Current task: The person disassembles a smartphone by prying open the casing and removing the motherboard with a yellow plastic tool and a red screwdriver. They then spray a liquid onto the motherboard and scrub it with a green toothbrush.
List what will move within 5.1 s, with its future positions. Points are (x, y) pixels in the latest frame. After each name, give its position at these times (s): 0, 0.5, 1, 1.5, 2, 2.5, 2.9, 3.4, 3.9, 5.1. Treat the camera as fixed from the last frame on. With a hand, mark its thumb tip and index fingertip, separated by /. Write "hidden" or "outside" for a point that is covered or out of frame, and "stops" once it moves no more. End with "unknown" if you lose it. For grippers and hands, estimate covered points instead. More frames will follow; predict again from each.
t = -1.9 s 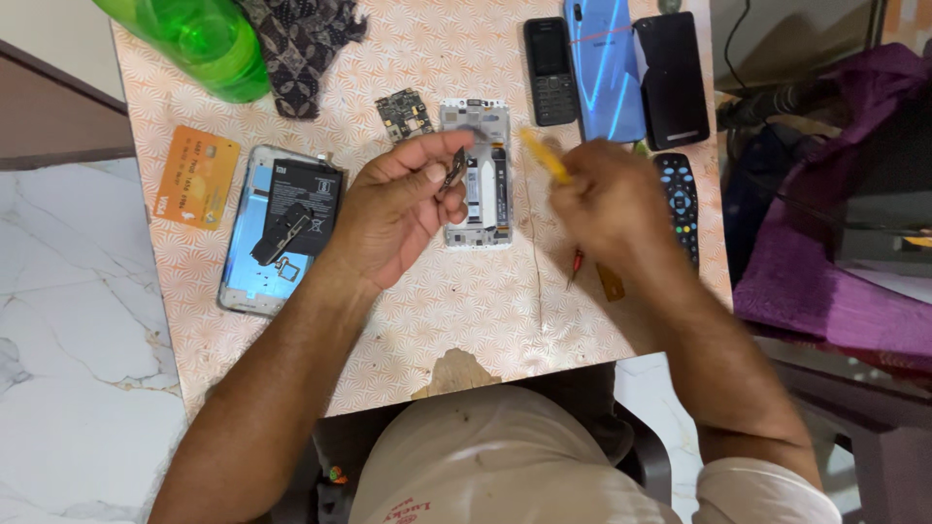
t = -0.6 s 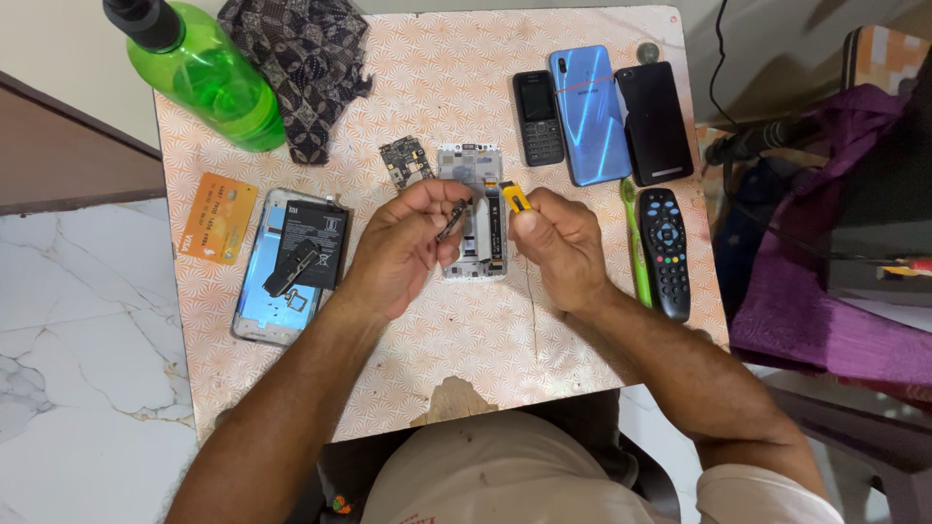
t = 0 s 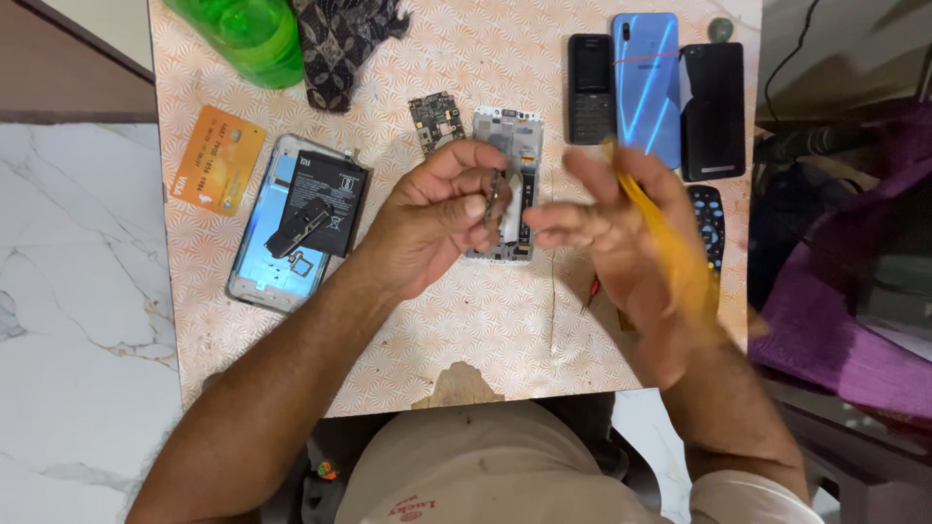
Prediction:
yellow utility knife: (667, 245) (592, 276) (593, 282) (582, 286) (579, 283) (579, 278) (585, 275) (612, 287) (585, 279) (585, 270)
left hand: (481, 201)/(502, 162) (486, 205)/(499, 186) (486, 210)/(494, 191) (488, 205)/(494, 187) (491, 201)/(494, 184) (494, 196)/(494, 183) (495, 196)/(496, 186) (487, 187)/(489, 176) (490, 193)/(493, 182) (490, 195)/(486, 183)
right hand: (643, 293)/(627, 160) (531, 252)/(537, 219) (539, 252)/(550, 227) (537, 249)/(537, 231) (536, 243)/(536, 223) (538, 239)/(535, 218) (545, 241)/(537, 222) (561, 245)/(558, 232) (537, 240)/(542, 219) (538, 232)/(540, 216)

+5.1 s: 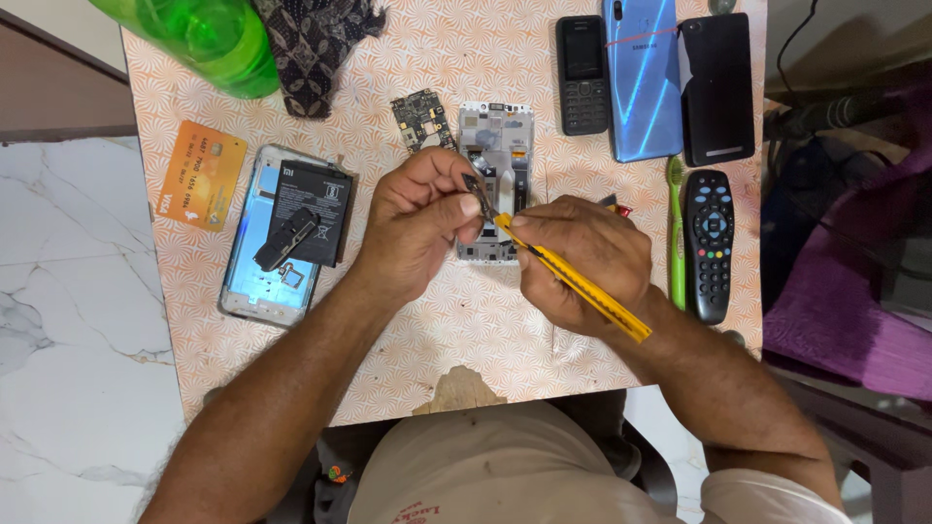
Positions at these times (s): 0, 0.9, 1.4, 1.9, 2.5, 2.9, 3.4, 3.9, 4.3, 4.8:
yellow utility knife: (572, 278) (579, 265) (583, 253) (584, 250) (585, 248) (582, 249) (595, 250) (587, 249) stops
right hand: (523, 239)/(522, 224) (529, 231)/(530, 217) (528, 233)/(528, 214) (527, 228)/(534, 208) (525, 222)/(533, 206) (522, 225)/(531, 207) (534, 226)/(541, 210) stops

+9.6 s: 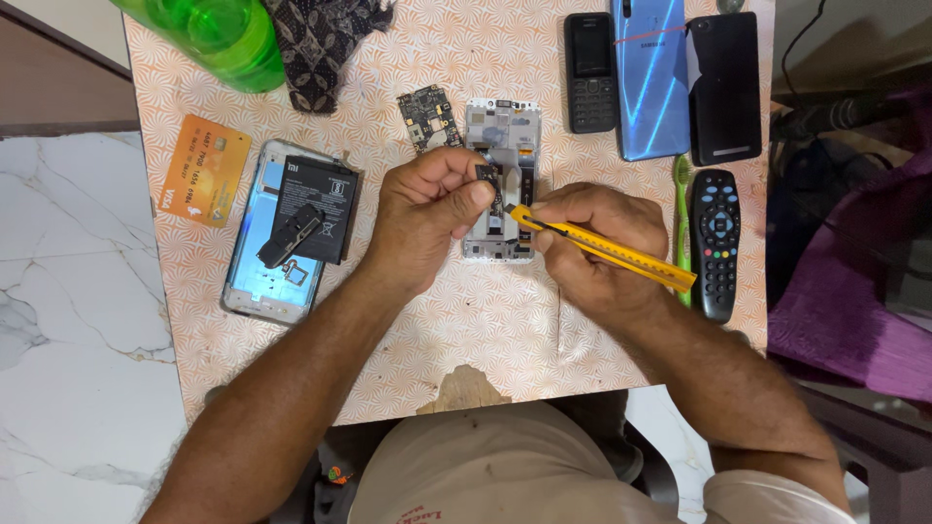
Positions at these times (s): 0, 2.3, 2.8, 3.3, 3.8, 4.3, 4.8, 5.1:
yellow utility knife: (601, 246) (588, 287) stops
green spray bottle: (217, 28) (217, 28) (217, 28) (582, 228) (577, 391) (548, 372) (580, 423) (550, 400)
left hand: (485, 187)/(485, 177) (476, 178)/(480, 161) (483, 184)/(489, 159) (483, 186)/(480, 167) (474, 195)/(477, 167) (482, 202)/(485, 171) stops

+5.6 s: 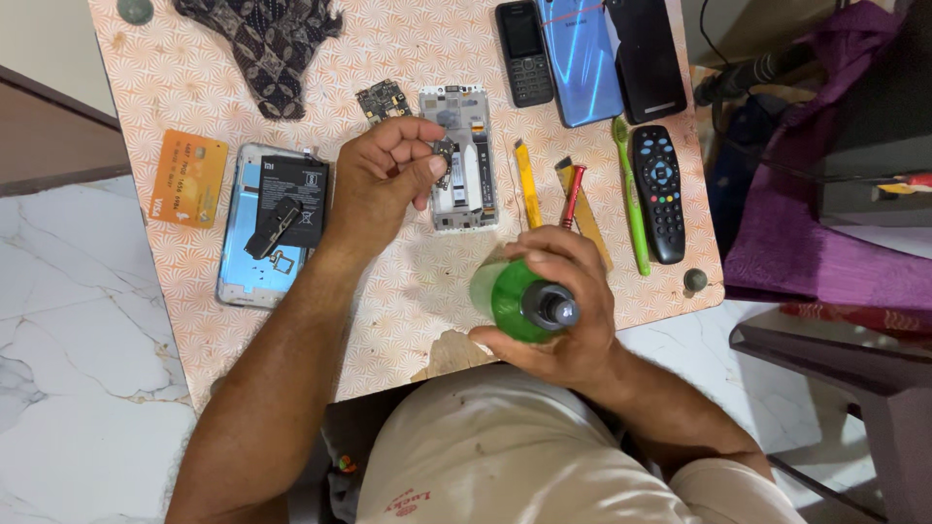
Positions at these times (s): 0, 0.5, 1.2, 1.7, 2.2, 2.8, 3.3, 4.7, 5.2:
small black circuit board: (441, 157) (443, 155) (440, 159) (442, 156) (440, 159) (443, 162) (443, 160) (441, 159) (382, 152)
green spray bottle: (526, 301) (546, 258) (549, 298) (515, 294) (580, 328) (531, 265) (528, 262) (527, 248) (509, 272)
left hand: (442, 163)/(441, 138) (441, 162)/(441, 137) (441, 166)/(441, 140) (442, 165)/(442, 139) (440, 167)/(440, 141) (444, 171)/(443, 142) (443, 169)/(440, 143) (441, 170)/(441, 144) (369, 155)/(386, 124)
right hand: (477, 341)/(540, 236) (541, 288)/(544, 143) (565, 346)/(547, 188) (475, 325)/(541, 244) (637, 291)/(527, 167) (492, 265)/(495, 159) (486, 260)/(483, 164) (485, 243)/(492, 140) (473, 293)/(478, 181)

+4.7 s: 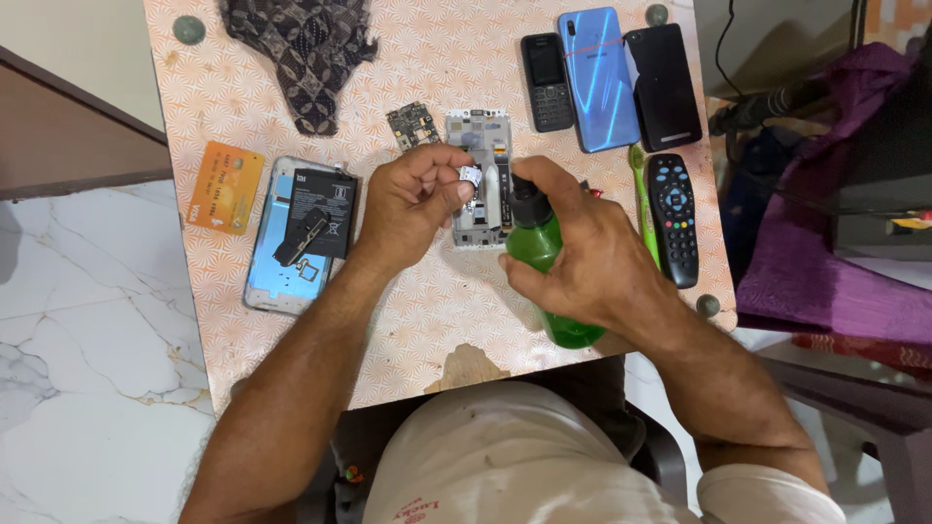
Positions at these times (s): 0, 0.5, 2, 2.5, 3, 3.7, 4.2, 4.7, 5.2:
small black circuit board: (469, 179) (418, 171) (462, 181) (472, 193) (476, 188) (491, 201) (488, 191) (491, 199) (496, 195)
green spray bottle: (550, 266) (533, 288) hidden (455, 41) stops
green toothbrush: (645, 213) (645, 213) (645, 213) (645, 213) (645, 205) (553, 208) (541, 205) (539, 148) (563, 150)
left hand: (469, 190)/(470, 166) (406, 174)/(422, 146) (457, 189)/(459, 164) (471, 197)/(476, 172) (473, 198)/(477, 168) (487, 208)/(494, 170) (485, 206)/(489, 170) (493, 219)/(495, 172) (497, 228)/(500, 167)
right hand: (510, 260)/(522, 164) (498, 307)/(509, 200) unknown

